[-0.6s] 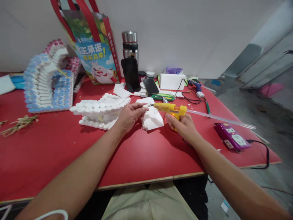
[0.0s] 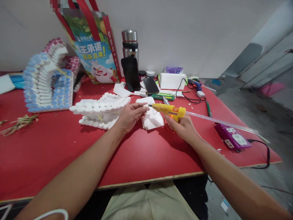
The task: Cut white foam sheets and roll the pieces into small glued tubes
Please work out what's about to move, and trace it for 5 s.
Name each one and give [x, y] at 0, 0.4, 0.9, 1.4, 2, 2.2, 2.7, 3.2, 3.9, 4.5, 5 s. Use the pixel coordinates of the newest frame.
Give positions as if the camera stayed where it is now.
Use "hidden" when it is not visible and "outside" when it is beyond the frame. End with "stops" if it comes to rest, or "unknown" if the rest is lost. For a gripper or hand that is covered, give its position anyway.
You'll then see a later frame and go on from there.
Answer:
yellow hot glue gun: [173, 111] [172, 112] [173, 112] [171, 113] [173, 112] [180, 108] [197, 106] stops
small rolled white foam piece: [146, 106] [146, 106] [146, 106] [146, 107] [146, 107] [146, 106] [147, 107] [148, 106] [149, 107] [152, 109] [152, 109]

